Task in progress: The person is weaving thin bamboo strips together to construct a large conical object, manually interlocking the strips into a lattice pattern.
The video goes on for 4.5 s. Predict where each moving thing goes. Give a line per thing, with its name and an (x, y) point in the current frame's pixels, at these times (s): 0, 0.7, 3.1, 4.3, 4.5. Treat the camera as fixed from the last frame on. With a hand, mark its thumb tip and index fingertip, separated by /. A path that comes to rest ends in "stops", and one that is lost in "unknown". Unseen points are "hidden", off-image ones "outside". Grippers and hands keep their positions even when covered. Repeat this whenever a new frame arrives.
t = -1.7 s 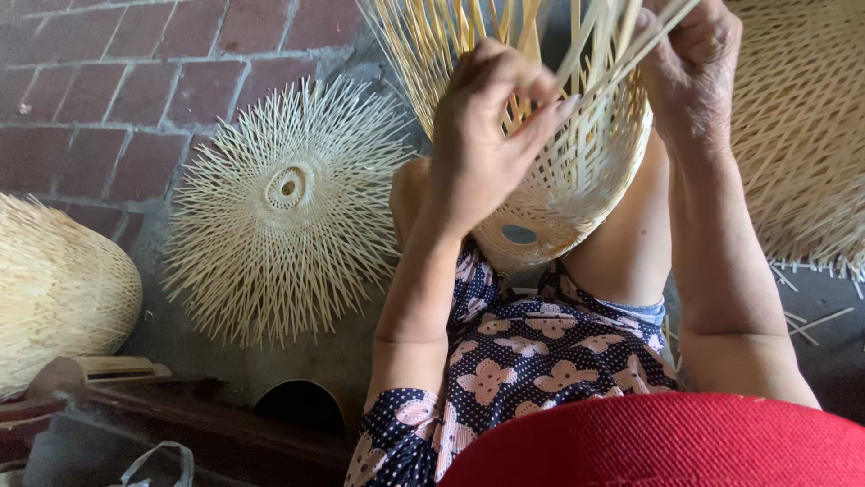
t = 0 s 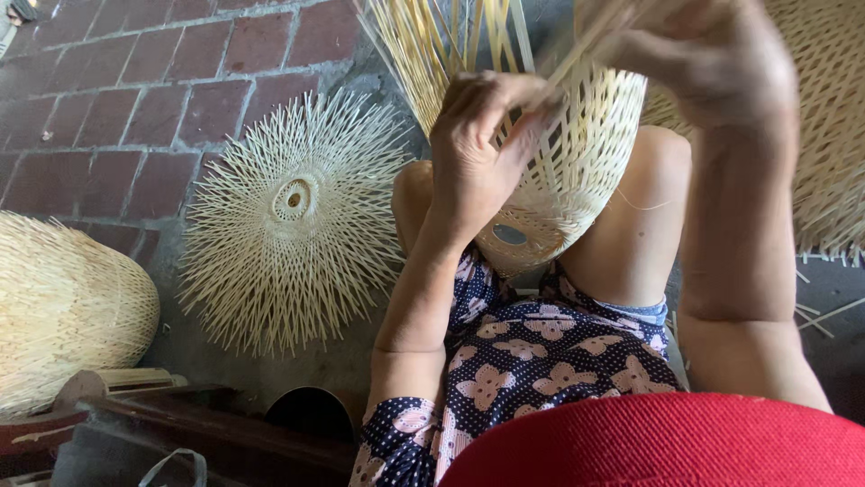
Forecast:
partly woven conical bamboo basket: (547, 135) (547, 133) (515, 136) stops
left hand: (552, 108)/(544, 92) (525, 109)/(515, 91) (493, 82)/(420, 28) (535, 93)/(523, 76) (528, 83)/(502, 56)
right hand: (591, 65)/(606, 58) (571, 30)/(584, 14) (605, 8)/outside (543, 38)/(539, 19) (577, 42)/(584, 26)

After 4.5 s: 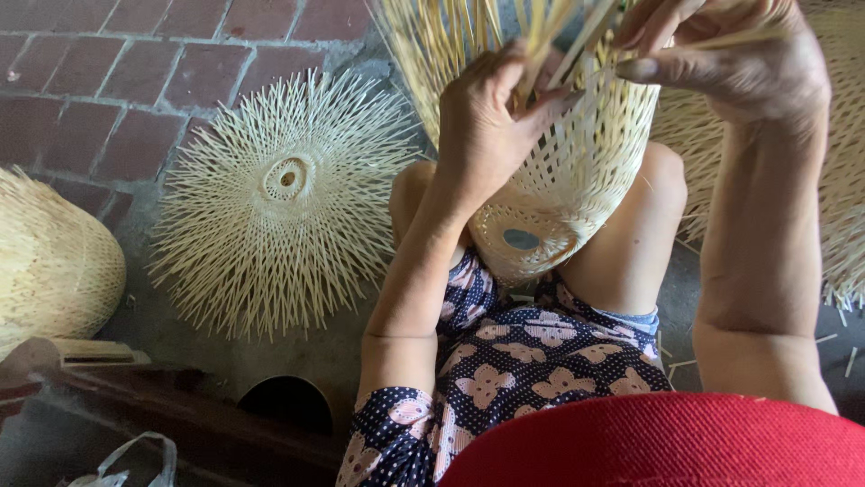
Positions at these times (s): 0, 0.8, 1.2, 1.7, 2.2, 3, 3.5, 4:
left hand: (567, 95)/(549, 65) (558, 107)/(554, 95) (552, 93)/(545, 69) (555, 88)/(542, 65) (554, 96)/(548, 83) (569, 87)/(541, 45) (552, 63)/(556, 52) (486, 42)/(464, 10)
right hand: (627, 62)/(635, 47) (586, 54)/(598, 50) (594, 57)/(597, 31) (625, 40)/(628, 34) (576, 40)/(593, 31) (590, 60)/(598, 48) (605, 23)/(602, 11) (594, 25)/(595, 4)

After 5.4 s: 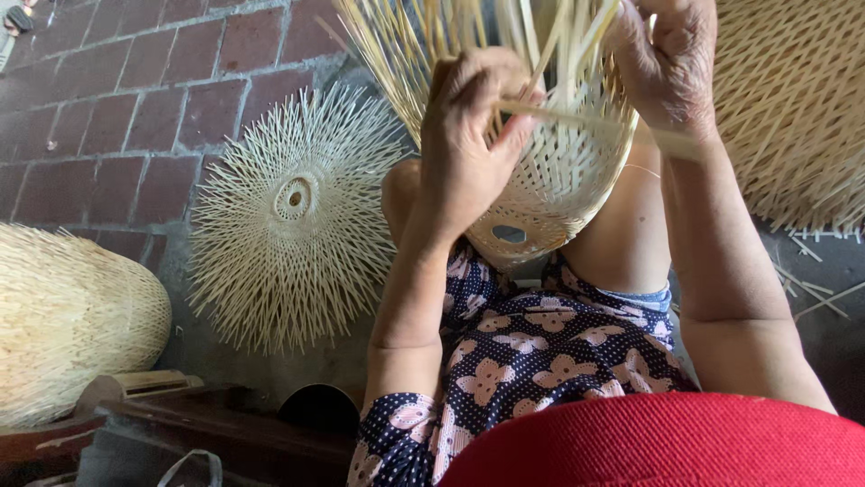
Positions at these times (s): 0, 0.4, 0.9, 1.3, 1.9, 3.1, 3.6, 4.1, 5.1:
left hand: (545, 107)/(528, 76) (544, 120)/(532, 63) (545, 108)/(538, 115) (532, 101)/(538, 106) (531, 107)/(520, 86) (541, 104)/(536, 105) (520, 106)/(505, 82) (521, 107)/(513, 99) (513, 104)/(493, 85)
right hand: (609, 17)/(599, 20) (608, 20)/(607, 13) (577, 24)/(586, 4) unknown

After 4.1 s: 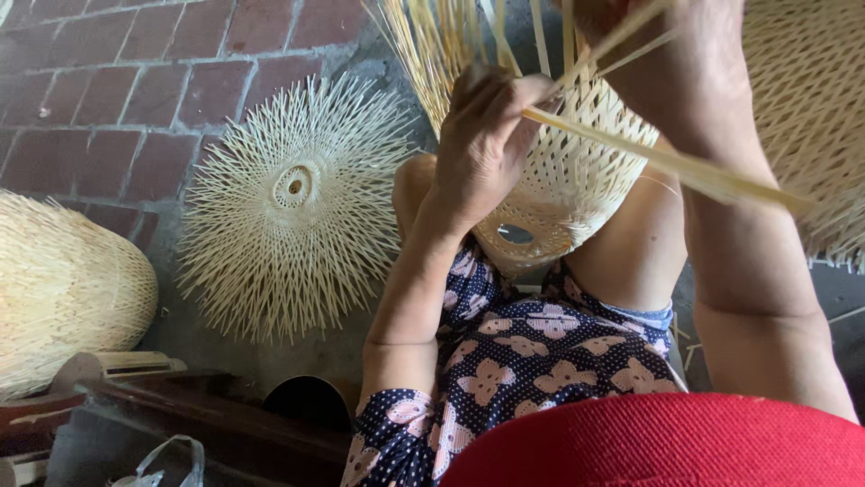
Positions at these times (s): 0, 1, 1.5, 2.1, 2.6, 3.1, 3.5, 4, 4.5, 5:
partly woven conical bamboo basket: (547, 135) (550, 129) (549, 133) (539, 133) (542, 132) (534, 126) (558, 115) (557, 122) (562, 122) (566, 126)
left hand: (554, 102)/(549, 92) (546, 98)/(530, 76) (540, 96)/(539, 82) (544, 95)/(547, 86) (543, 82)/(529, 68) (487, 38)/(473, 21) (526, 54)/(510, 53) (551, 91)/(534, 81) (583, 109)/(563, 63) (577, 102)/(575, 93)
right hand: outside/(610, 8) (619, 29)/(621, 26) unknown

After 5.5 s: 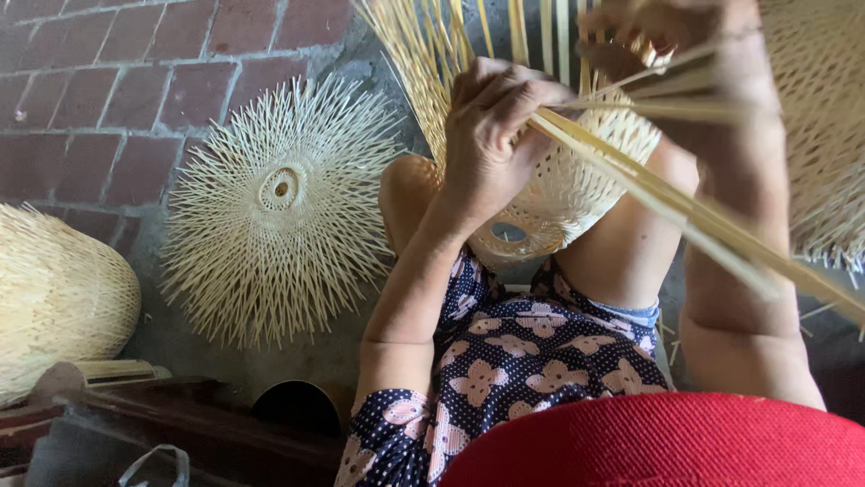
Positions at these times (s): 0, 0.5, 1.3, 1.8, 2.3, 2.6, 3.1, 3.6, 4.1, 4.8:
partly woven conical bamboo basket: (546, 135) (544, 132) (559, 128) (563, 129) (564, 130) (564, 132) (561, 136) (548, 129) stops
left hand: (567, 111)/(564, 99) (572, 103)/(559, 80) (568, 100)/(557, 79) (561, 104)/(554, 86) (563, 97)/(557, 81) (595, 61)/(607, 18) (625, 42)/outside (544, 115)/(536, 93) (553, 117)/(545, 105) (545, 107)/(537, 74)
right hand: (585, 49)/(599, 32) (663, 51)/(681, 36) outside (646, 35)/(669, 6) (655, 21)/(673, 30) (644, 15)/(646, 24) (648, 15)/(651, 10) (636, 44)/(651, 42) (615, 20)/(615, 13) (627, 34)/(639, 29)

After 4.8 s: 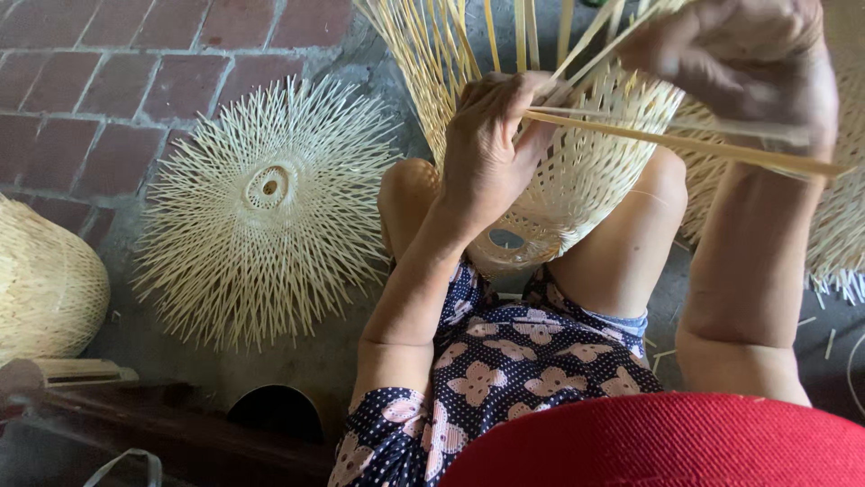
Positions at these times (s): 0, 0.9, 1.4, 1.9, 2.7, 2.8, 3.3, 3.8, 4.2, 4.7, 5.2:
partly woven conical bamboo basket: (551, 142) (552, 140) (542, 143) (547, 139) (568, 142) stops
left hand: (550, 118)/(546, 84) (561, 124)/(566, 112) (559, 105)/(548, 89) (496, 66)/(489, 56) (570, 117)/(563, 110) (574, 125)/(567, 103) (579, 123)/(551, 62) (592, 107)/(586, 56) (605, 129)/(608, 83) (601, 125)/(619, 114) (597, 129)/(604, 103)
right hand: (635, 52)/(647, 48) (587, 56)/(610, 22) (629, 47)/(641, 29) (670, 18)/(660, 27) (675, 23)/(689, 16) (676, 23)/(692, 16) (677, 16)/(679, 27) (692, 22)/(688, 44) (701, 23)/(725, 6) (631, 63)/(643, 46) (669, 50)/(677, 47)

